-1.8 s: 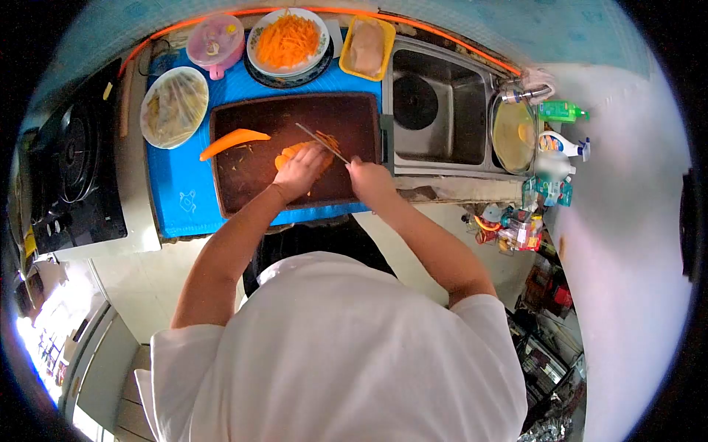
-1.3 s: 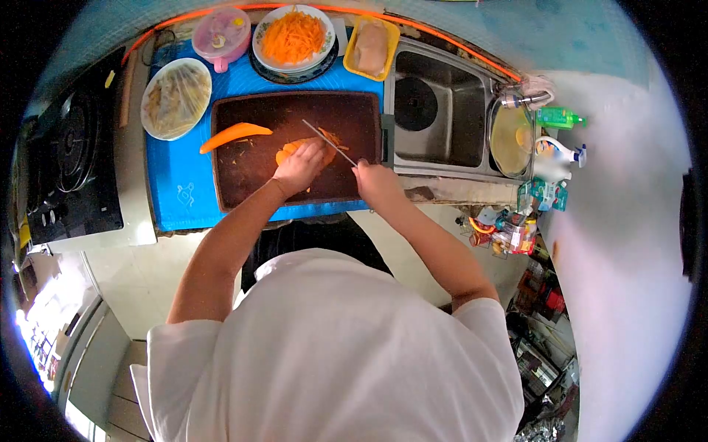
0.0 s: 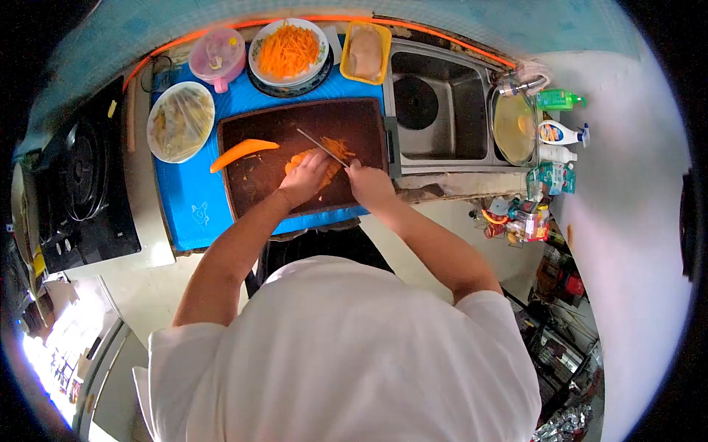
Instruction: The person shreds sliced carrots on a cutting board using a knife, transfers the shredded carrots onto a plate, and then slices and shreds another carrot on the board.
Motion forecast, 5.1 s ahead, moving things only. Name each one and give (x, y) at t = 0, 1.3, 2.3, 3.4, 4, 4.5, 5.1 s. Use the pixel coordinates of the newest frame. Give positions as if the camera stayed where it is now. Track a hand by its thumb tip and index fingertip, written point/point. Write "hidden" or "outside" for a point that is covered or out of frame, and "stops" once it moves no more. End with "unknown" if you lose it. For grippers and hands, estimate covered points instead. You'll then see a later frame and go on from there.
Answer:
left hand: (321, 173)/(328, 157) (320, 177)/(323, 164) (312, 180)/(323, 163) (314, 180)/(320, 166) (313, 178)/(320, 165) (310, 180)/(318, 167) (304, 181)/(315, 166)
right hand: (349, 168)/(357, 169) (347, 172)/(356, 171) (351, 179)/(356, 176) (343, 174)/(353, 175) (346, 181)/(356, 181) (337, 179)/(347, 180) (340, 182)/(351, 180)

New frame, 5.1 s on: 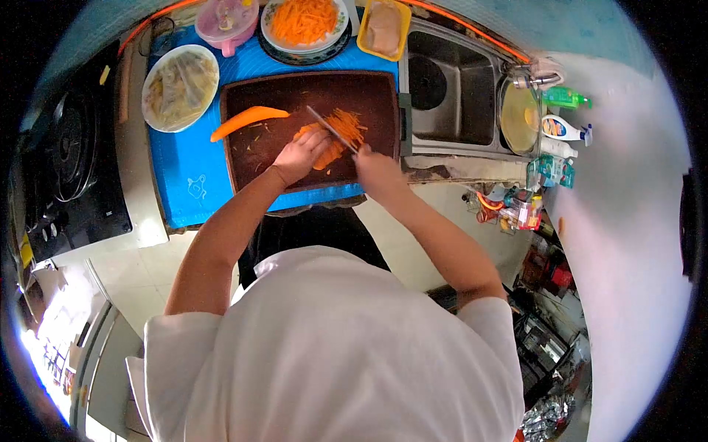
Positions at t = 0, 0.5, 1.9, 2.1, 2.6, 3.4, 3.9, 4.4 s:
left hand: (314, 154)/(327, 139) (316, 156)/(326, 144) (307, 164)/(320, 150) (312, 163)/(322, 147) (311, 159)/(320, 143) (313, 166)/(318, 147) stops
right hand: (356, 157)/(366, 156) (352, 155)/(359, 153) (345, 152)/(354, 152) (351, 157)/(355, 154) (356, 165)/(360, 158) (341, 155)/(353, 156) (348, 163)/(354, 161) (348, 164)/(358, 166)

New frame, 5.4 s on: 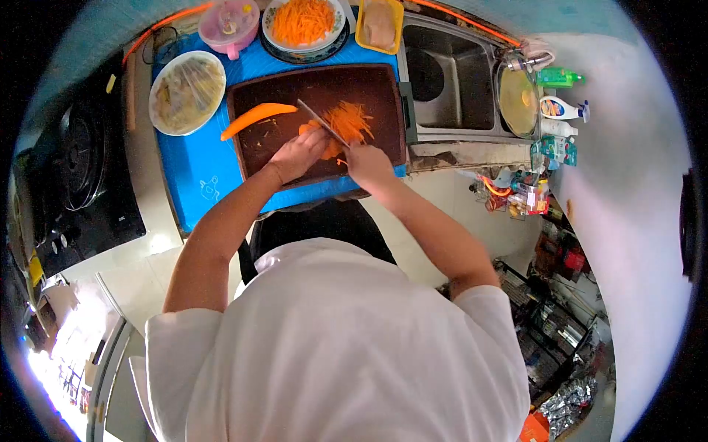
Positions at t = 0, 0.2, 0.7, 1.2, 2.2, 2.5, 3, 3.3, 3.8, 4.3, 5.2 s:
long peeled carrot: (257, 114) (257, 114) (257, 114) (257, 114) (257, 114) (257, 114) (248, 108) (245, 107) (250, 94) stops
left hand: (316, 155)/(325, 140) (313, 155)/(327, 141) (312, 157)/(326, 141) (312, 157)/(324, 142) (313, 160)/(324, 145) (314, 157)/(320, 142) (312, 159)/(318, 144) (312, 159)/(316, 146) (311, 157)/(318, 143) (309, 157)/(316, 142) (299, 154)/(311, 141)
right hand: (345, 150)/(354, 152) (354, 144)/(363, 144) (355, 162)/(359, 158) (349, 153)/(352, 149) (351, 144)/(359, 148) (355, 159)/(360, 158) (348, 153)/(354, 154) (341, 155)/(347, 155) stops

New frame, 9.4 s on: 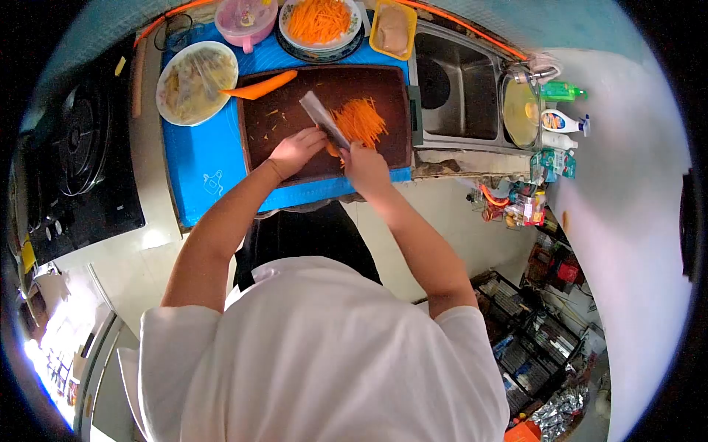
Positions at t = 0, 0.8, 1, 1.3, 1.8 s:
steel cleaver knife: (324, 120) (332, 132) (325, 122) (335, 127) (333, 121)
right hand: (344, 151)/(355, 153) (353, 163)/(363, 163) (344, 152)/(356, 153) (353, 157)/(364, 158) (350, 152)/(361, 153)

